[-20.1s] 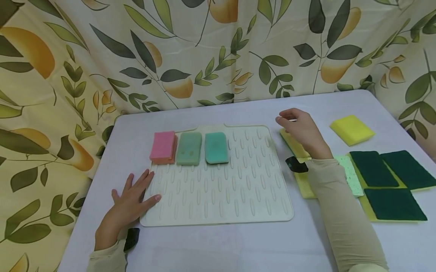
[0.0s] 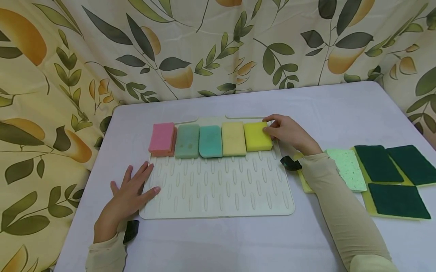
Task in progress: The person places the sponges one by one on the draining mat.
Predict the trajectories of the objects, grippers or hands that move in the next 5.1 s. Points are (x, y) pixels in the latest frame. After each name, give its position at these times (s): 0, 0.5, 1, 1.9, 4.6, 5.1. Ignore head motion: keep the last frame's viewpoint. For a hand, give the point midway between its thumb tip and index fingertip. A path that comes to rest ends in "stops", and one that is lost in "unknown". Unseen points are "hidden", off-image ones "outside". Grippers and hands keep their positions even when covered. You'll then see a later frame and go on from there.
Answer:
right hand: (270, 125) (271, 124) (275, 128) (307, 132) unknown

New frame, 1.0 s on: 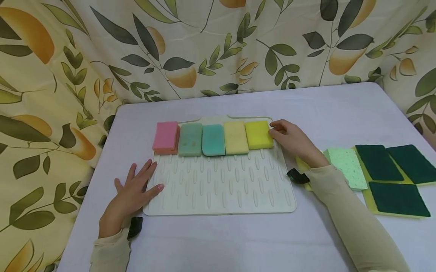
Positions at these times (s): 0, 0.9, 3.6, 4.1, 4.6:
dark green and yellow scouring sponge: (411, 164) (411, 164) hidden hidden (383, 161)
right hand: (277, 127) (309, 131) unknown

